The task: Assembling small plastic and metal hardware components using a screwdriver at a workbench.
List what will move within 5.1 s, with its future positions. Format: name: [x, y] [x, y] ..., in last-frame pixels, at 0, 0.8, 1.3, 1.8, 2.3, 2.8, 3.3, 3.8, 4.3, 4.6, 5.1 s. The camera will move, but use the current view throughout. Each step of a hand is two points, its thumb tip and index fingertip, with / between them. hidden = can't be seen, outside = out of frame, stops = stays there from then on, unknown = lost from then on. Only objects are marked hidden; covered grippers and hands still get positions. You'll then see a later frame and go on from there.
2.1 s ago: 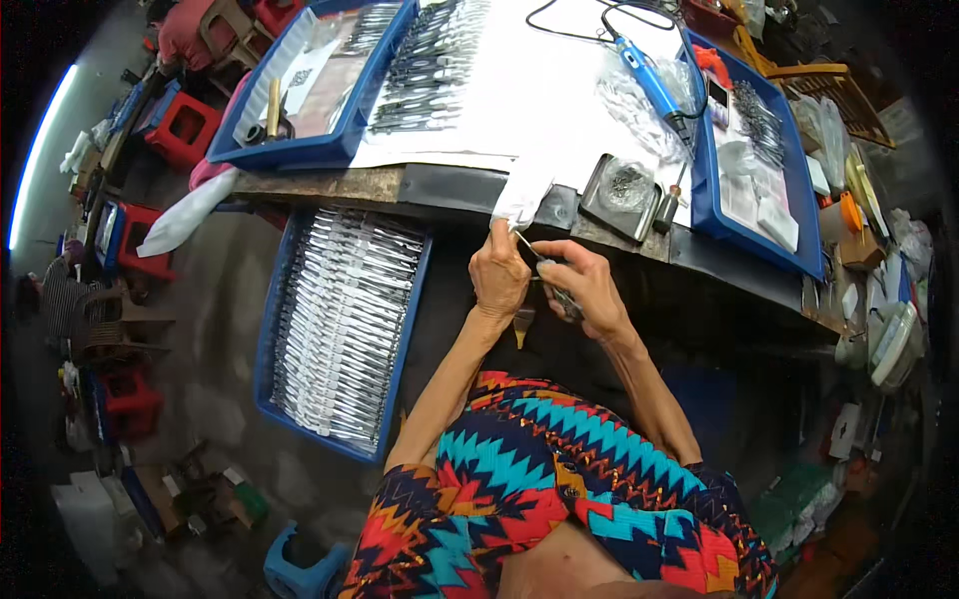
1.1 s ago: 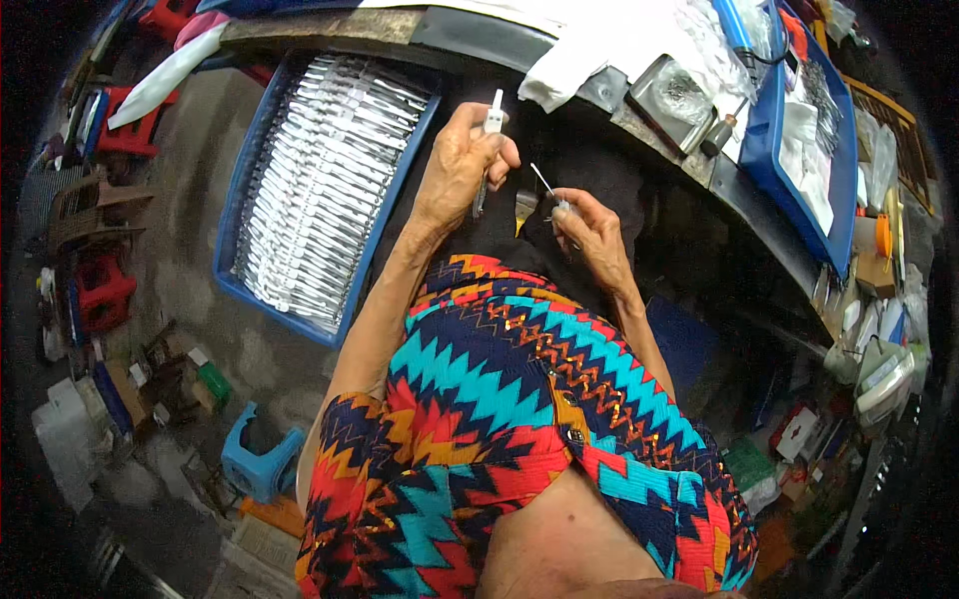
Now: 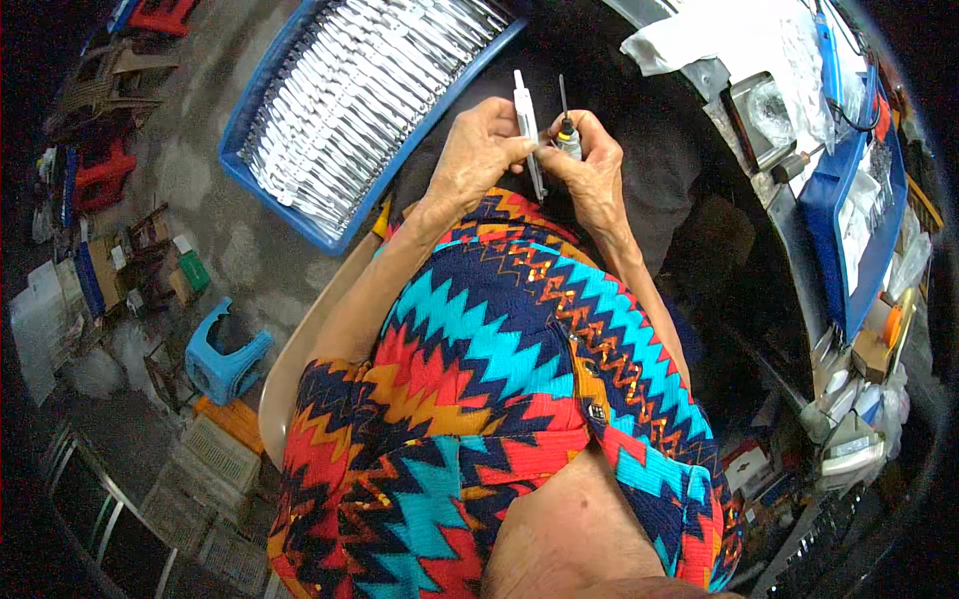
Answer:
small screwdriver with gray wrapped handle: [568, 132] [556, 148] [575, 136] [563, 143] [561, 144] [561, 148] [564, 151] [560, 148] [557, 153] [565, 162] [588, 188]
silver drafting compass: [529, 133] [513, 149] [410, 97] [249, 124] [269, 136] [280, 150] hidden hidden hidden hidden hidden
left hand: [535, 144]/[531, 122] [517, 155]/[494, 103] [355, 92]/[356, 91] [241, 145]/[248, 140] [273, 140]/[268, 137] [284, 140]/[273, 136] [257, 132]/[252, 124] outside outside outside [636, 52]/[628, 38]
right hand: [539, 151]/[551, 138] [534, 166]/[544, 154] [549, 149]/[552, 145] [543, 158]/[544, 150] [542, 159]/[544, 153] [540, 162]/[543, 155] [537, 162]/[540, 157] [539, 160]/[540, 157] [538, 160]/[537, 158] [545, 167]/[539, 164] [579, 198]/[576, 179]

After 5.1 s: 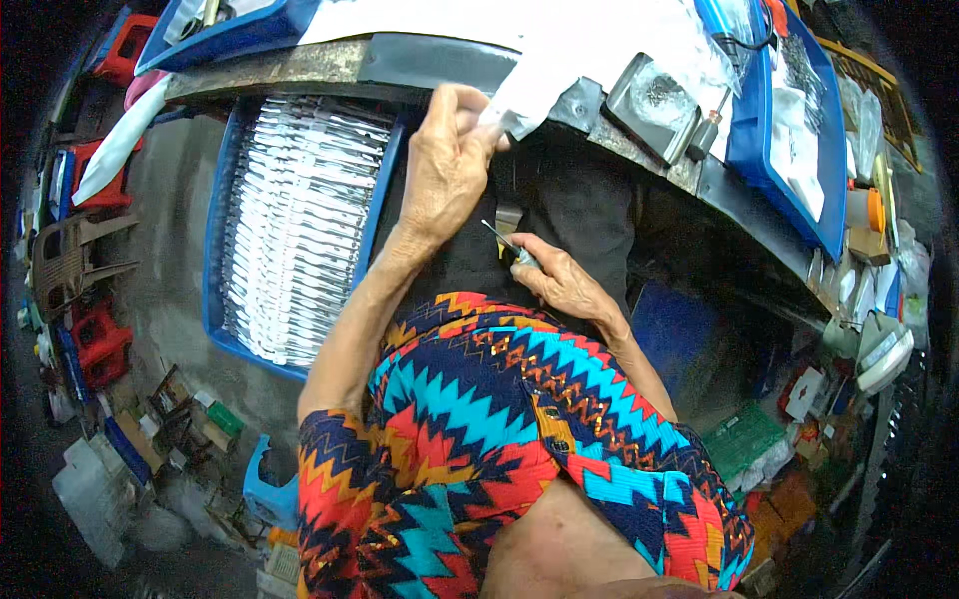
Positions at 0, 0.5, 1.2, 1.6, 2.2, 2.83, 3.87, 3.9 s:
small screwdriver with gray wrapped handle: [521, 255] [549, 253] [583, 182] [586, 179] [588, 176] [583, 174] [584, 186] [585, 187]
silver drafting compass: [489, 123] [517, 130] [520, 130] [520, 130] [527, 129] stops
left hand: [498, 122]/[486, 110] [526, 133]/[524, 128] [525, 130]/[532, 140] [526, 131]/[529, 144] [529, 130]/[528, 131] stops
right hand: [516, 270]/[509, 249] [541, 263]/[533, 248] [571, 198]/[574, 165] [577, 195]/[580, 161] [588, 192]/[579, 154] [584, 198]/[569, 157] [578, 180]/[566, 167] [580, 177]/[567, 165]

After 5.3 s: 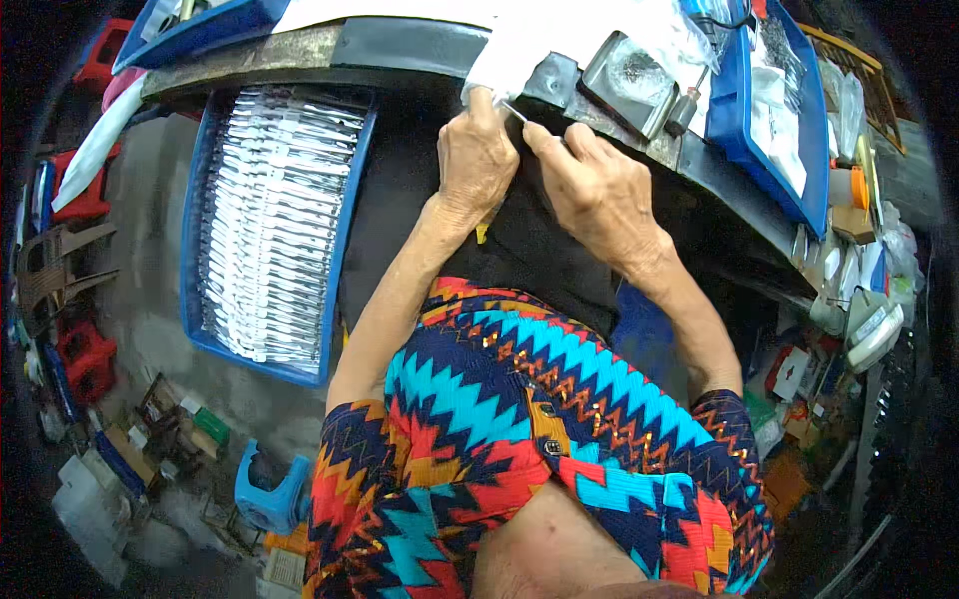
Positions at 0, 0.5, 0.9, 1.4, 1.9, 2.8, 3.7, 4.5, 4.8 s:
small screwdriver with gray wrapped handle: [551, 151] [557, 144] [560, 155] [548, 146] [543, 164] [566, 160] [493, 193] [494, 217] [491, 221]
silver drafting compass: [496, 106] [503, 112] [503, 104] [498, 102] [492, 106] [488, 125] [455, 187] [451, 224] [446, 227]
left hand: [499, 106]/[493, 97] [516, 114]/[495, 109] [503, 107]/[492, 105] [502, 102]/[493, 100] [502, 104]/[494, 106] [497, 125]/[499, 126] [459, 178]/[454, 164] [457, 243]/[421, 196] [453, 245]/[415, 198]
right hand: [554, 162]/[535, 128] [556, 169]/[535, 130] [551, 151]/[537, 123] [537, 150]/[533, 131] [534, 148]/[526, 136] [567, 161]/[546, 142] [474, 211]/[478, 194] [471, 245]/[478, 228] [466, 248]/[475, 233]

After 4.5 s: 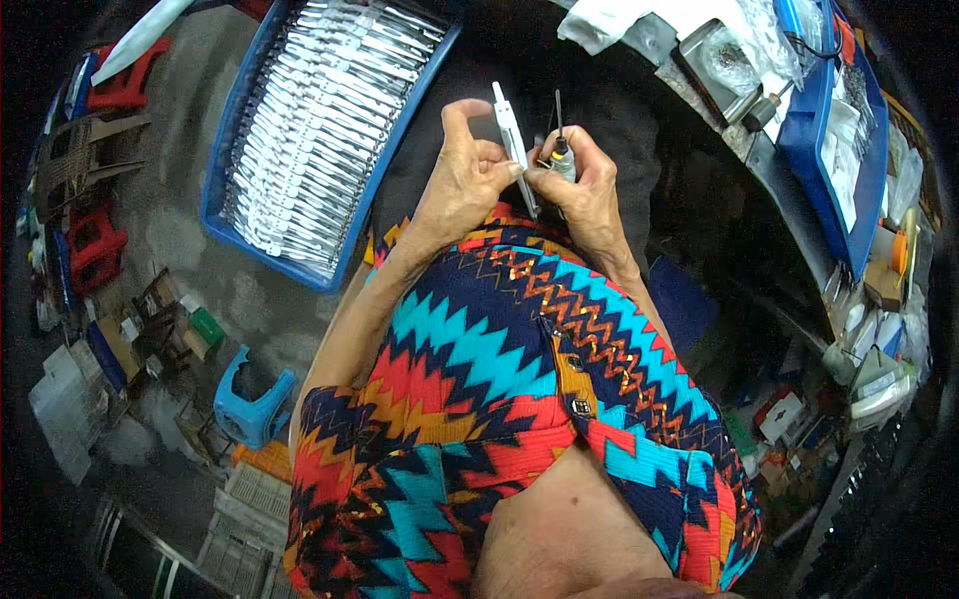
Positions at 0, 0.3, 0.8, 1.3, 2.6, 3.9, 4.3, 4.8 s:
small screwdriver with gray wrapped handle: [560, 151] [556, 154] [549, 155] [551, 148] [554, 149] [599, 209] [575, 180] [588, 176]
silver drafting compass: [514, 147] [507, 149] [471, 156] [226, 193] hidden hidden hidden hidden
silver drafting compass: hidden hidden hidden hidden hidden hidden [540, 3] [576, 46]
left hand: [515, 168]/[489, 113] [510, 169]/[482, 114] [458, 127]/[450, 121] [220, 210]/[223, 206] [235, 194]/[241, 196] outside [549, 10]/outside [585, 44]/[586, 54]
right hand: [530, 172]/[541, 159] [524, 174]/[537, 163] [525, 173]/[532, 163] [532, 163]/[537, 158] [538, 168]/[542, 165] [583, 223]/[578, 213] [569, 198]/[568, 173] [578, 184]/[574, 162]

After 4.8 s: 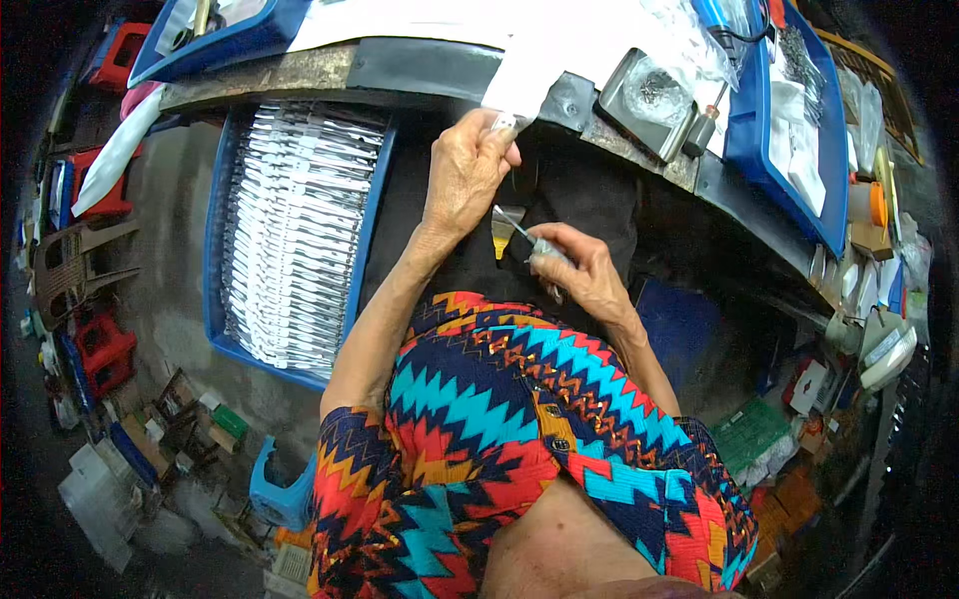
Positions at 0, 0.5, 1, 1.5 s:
small screwdriver with gray wrapped handle: [544, 250] [577, 186] [571, 174] [570, 173]
right hand: [535, 261]/[529, 238] [575, 201]/[570, 171] [571, 190]/[565, 159] [570, 190]/[563, 152]

